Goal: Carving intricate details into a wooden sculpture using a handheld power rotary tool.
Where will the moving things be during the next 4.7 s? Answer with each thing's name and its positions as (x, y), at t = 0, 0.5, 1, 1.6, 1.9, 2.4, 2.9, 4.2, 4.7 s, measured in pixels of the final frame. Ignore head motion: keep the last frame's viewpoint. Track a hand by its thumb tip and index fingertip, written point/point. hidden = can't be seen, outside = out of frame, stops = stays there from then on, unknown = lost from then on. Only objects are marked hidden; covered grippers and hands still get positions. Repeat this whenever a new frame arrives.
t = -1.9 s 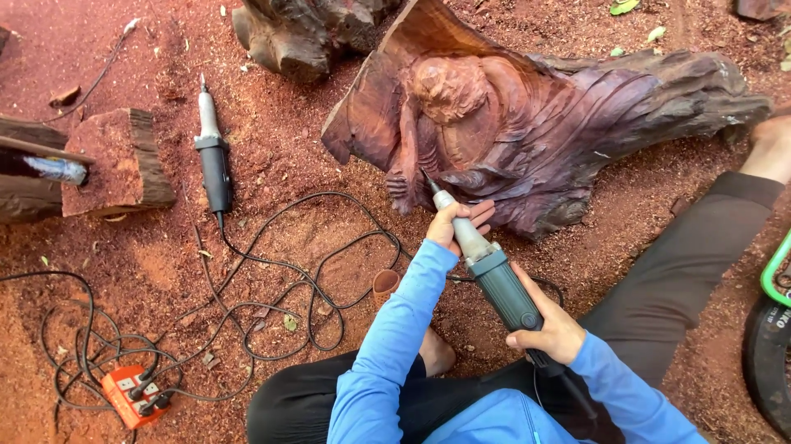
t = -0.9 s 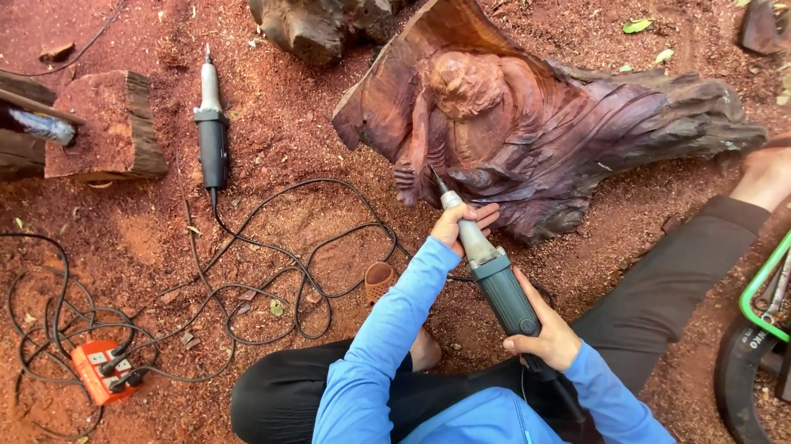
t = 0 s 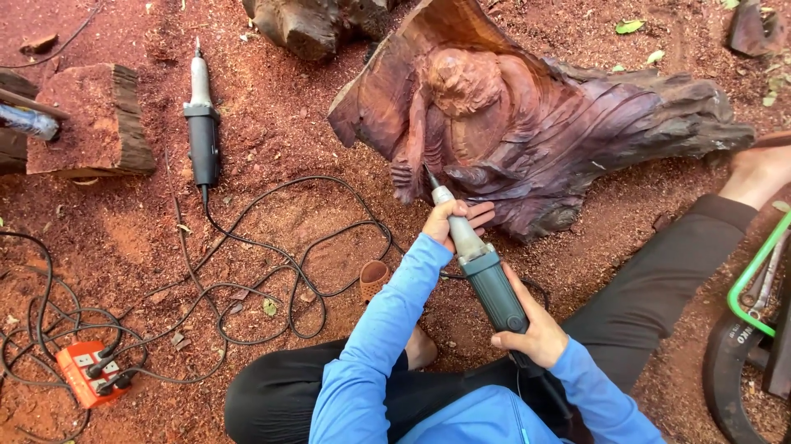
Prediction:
green and silver rotary tool: (488, 280) (485, 286) (481, 286) (471, 287) (470, 288) (471, 288) (482, 289) (675, 274) (611, 207)
left hand: (460, 212)/(461, 212) (464, 216)/(465, 217) (465, 216)/(465, 210) (467, 214)/(470, 207) (467, 215)/(469, 209) (466, 215)/(469, 209) (466, 215)/(468, 215) (602, 150)/(616, 140) (580, 106)/(569, 111)
right hand: (501, 343)/(503, 265) (494, 349)/(504, 272) (487, 348)/(499, 270) (464, 344)/(489, 272) (462, 347)/(488, 274) (465, 348)/(490, 275) (471, 342)/(494, 269) (746, 404)/(743, 284) (633, 291)/(651, 208)

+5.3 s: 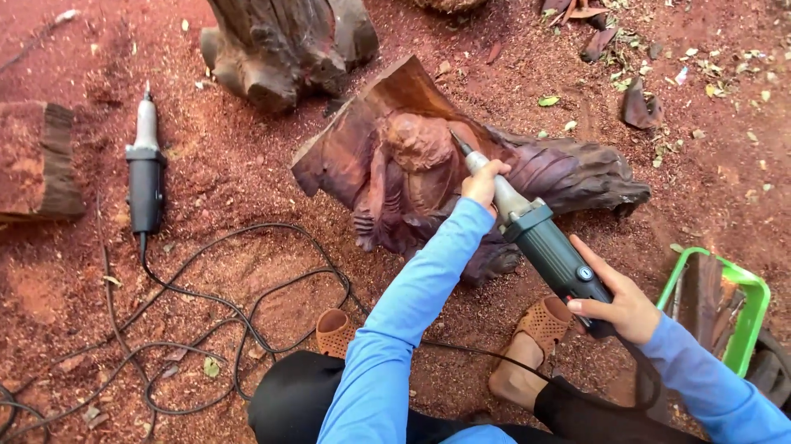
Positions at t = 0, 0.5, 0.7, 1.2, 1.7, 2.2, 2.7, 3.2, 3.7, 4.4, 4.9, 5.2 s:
green and silver rotary tool: (541, 241) (543, 245) (543, 246) (546, 248) (542, 250) (524, 254) (520, 241) (522, 236) (523, 240) (526, 236) (529, 226) (522, 216)
left hand: (500, 167)/(501, 172) (501, 173)/(500, 178) (501, 176)/(500, 179) (504, 177)/(502, 182) (508, 179)/(509, 175) (462, 199)/(467, 188) (454, 198)/(459, 190) (453, 199)/(456, 192) (456, 200)/(457, 193) (453, 200)/(456, 197) (455, 197)/(458, 195) (447, 192)/(452, 192)
right hand: (576, 310)/(571, 240) (578, 314)/(572, 243) (577, 314)/(572, 244) (581, 315)/(575, 245) (567, 320)/(572, 249) (571, 312)/(554, 245) (577, 293)/(548, 230) (585, 290)/(549, 224) (580, 298)/(547, 231) (589, 288)/(553, 224) (603, 272)/(557, 213) (600, 257)/(550, 200)

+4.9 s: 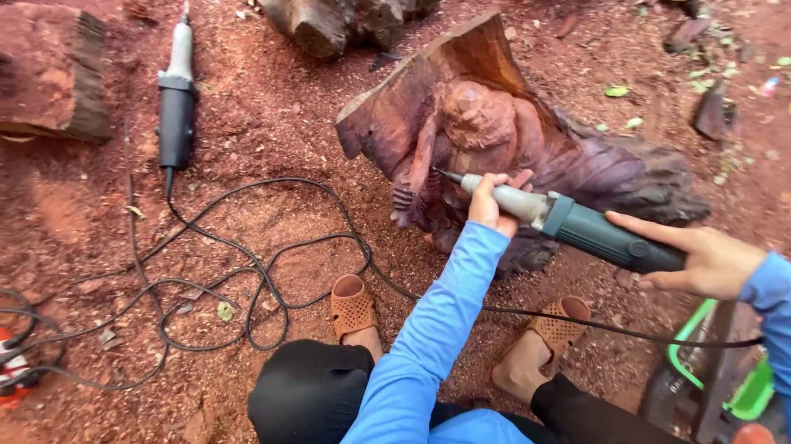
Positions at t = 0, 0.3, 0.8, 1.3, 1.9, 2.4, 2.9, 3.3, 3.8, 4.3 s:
green and silver rotary tool: (577, 226) (574, 214) (565, 206) (570, 203) (574, 204) (576, 201) (575, 208) stops
left hand: (501, 180)/(504, 179) (494, 173)/(499, 175) (484, 171)/(488, 169) (489, 169)/(495, 168) (493, 166)/(496, 159) (497, 161)/(499, 156) (494, 174)/(496, 169) (495, 172)/(497, 165) stops
right hand: (651, 289)/(614, 218) (652, 274)/(610, 203) (644, 259)/(597, 191) (663, 255)/(603, 191) (663, 259)/(610, 191) (657, 260)/(611, 189) (669, 257)/(610, 194) stops

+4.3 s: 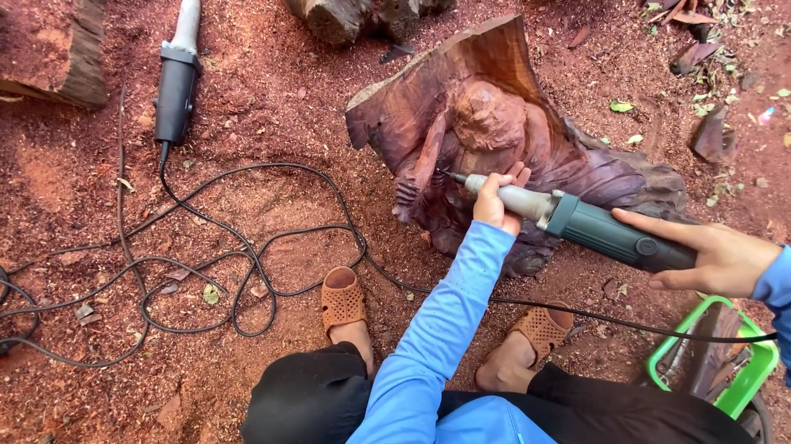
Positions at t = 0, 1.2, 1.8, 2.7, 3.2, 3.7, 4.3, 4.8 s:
green and silver rotary tool: (583, 224) (636, 248) (608, 207) (609, 207) (611, 205) (614, 208) stops
left hand: (506, 182)/(506, 171) (535, 167)/(538, 163) (506, 165)/(516, 160) (510, 168)/(517, 159) (510, 158)/(517, 158) (515, 167)/(519, 155) stops
right hand: (668, 286)/(622, 216) (699, 347)/(704, 279) (721, 253)/(729, 198) (721, 247)/(724, 196) (721, 251)/(725, 198) (726, 252)/(729, 202) stops

